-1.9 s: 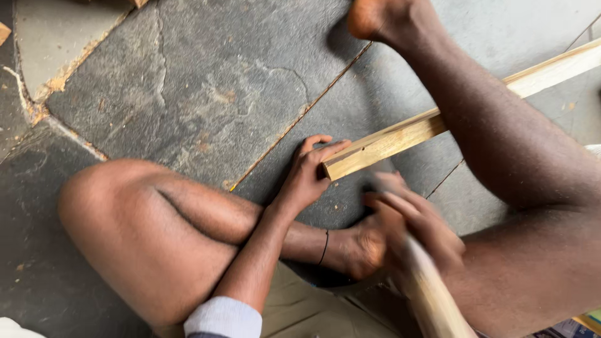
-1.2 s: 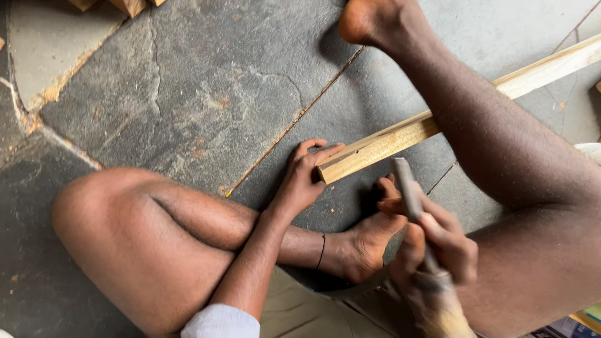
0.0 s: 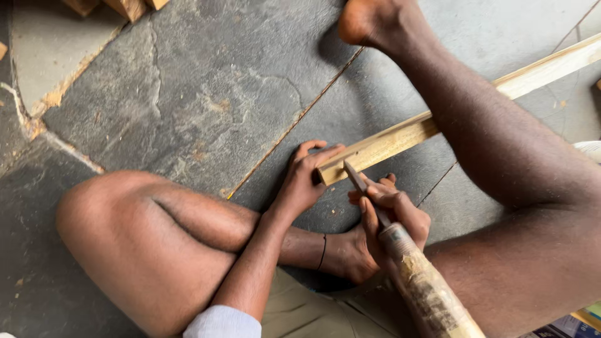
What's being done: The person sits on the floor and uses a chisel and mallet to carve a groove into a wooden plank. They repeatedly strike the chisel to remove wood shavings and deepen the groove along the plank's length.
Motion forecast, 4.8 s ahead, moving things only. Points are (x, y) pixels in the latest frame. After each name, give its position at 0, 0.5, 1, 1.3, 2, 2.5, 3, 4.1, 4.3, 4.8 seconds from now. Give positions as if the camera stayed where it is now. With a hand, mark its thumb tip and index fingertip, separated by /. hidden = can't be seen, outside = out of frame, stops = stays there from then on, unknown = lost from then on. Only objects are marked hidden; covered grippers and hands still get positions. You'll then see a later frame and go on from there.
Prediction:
chisel with wooden handle: (403, 252) (408, 245) (427, 262) (425, 249) (418, 249) (436, 275) (413, 250) (412, 244) (432, 253) (424, 250)
right hand: (366, 199)/(372, 188) (372, 199)/(381, 192) (388, 201)/(398, 191) (392, 199)/(400, 187) (382, 200)/(391, 190) (391, 201)/(397, 191) (374, 199)/(385, 194) (368, 189)/(380, 186) (395, 194)/(404, 188) (394, 196)/(406, 193)

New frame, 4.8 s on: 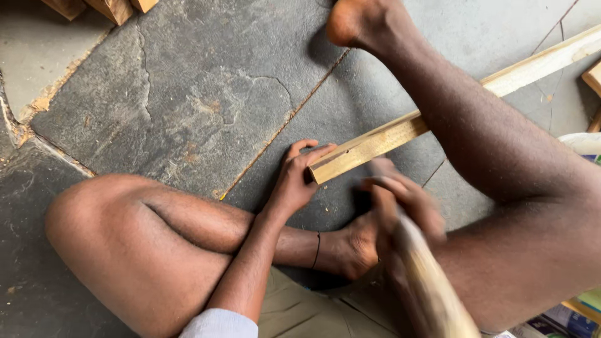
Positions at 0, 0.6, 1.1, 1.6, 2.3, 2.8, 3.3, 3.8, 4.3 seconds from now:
chisel with wooden handle: (413, 246) (421, 255) (404, 244) (408, 247) (408, 247) (439, 251) (415, 266) (413, 266) (404, 259)
long narrow wooden plank: (418, 123) (414, 121) (419, 121) (415, 123) (410, 127) (416, 131) (417, 133) (413, 138) (413, 138)
left hand: (322, 181)/(331, 147) (324, 179)/(331, 146) (323, 179)/(332, 147) (322, 179)/(330, 145) (320, 180)/(328, 148) (327, 184)/(324, 154) (327, 186)/(325, 158) (330, 206)/(340, 164) (332, 199)/(339, 161)
right hand: (382, 194)/(394, 190) (380, 193)/(391, 183) (373, 205)/(379, 189) (370, 199)/(383, 191) (366, 194)/(375, 187) (398, 196)/(413, 189) (364, 215)/(375, 214) (366, 217)/(376, 224) (354, 216)/(368, 221)

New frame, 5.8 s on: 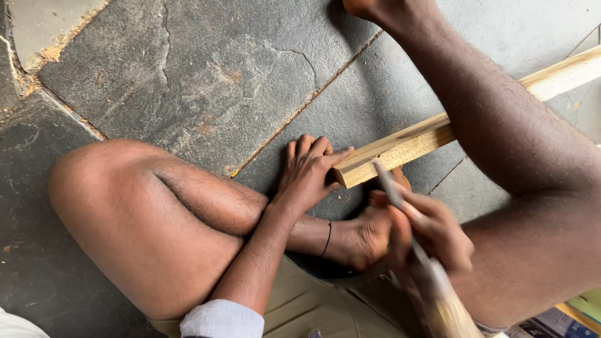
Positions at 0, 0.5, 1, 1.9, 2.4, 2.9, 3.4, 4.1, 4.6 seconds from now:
chisel with wooden handle: (431, 276) (415, 254) (411, 257) (410, 262) (426, 265) (429, 283) (412, 259) (419, 260) (436, 276)
right hand: (384, 202)/(394, 199) (379, 199)/(392, 202) (369, 198)/(379, 197) (380, 204)/(386, 207) (397, 205)/(404, 202) (392, 197)/(396, 195) (377, 199)/(383, 195) (377, 198)/(389, 199) (419, 213)/(418, 201)

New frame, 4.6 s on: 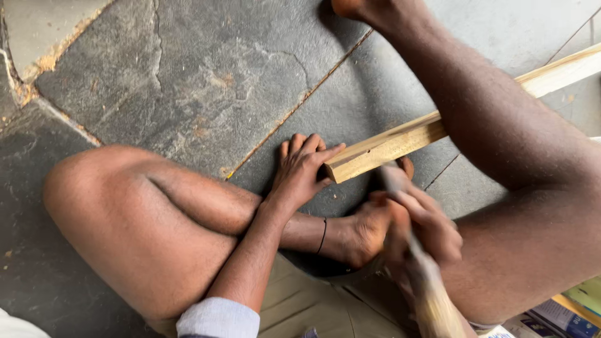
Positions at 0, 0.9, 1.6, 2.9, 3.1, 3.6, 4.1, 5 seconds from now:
chisel with wooden handle: (424, 274) (419, 259) (417, 263) (401, 261) (395, 257) (408, 261) (399, 256) (423, 259)
right hand: (406, 212)/(406, 200) (378, 198)/(385, 183) (379, 193)/(388, 189) (360, 201)/(367, 197) (357, 196)/(364, 196) (363, 195)/(370, 187) (359, 200)/(367, 196) (383, 200)/(395, 191)

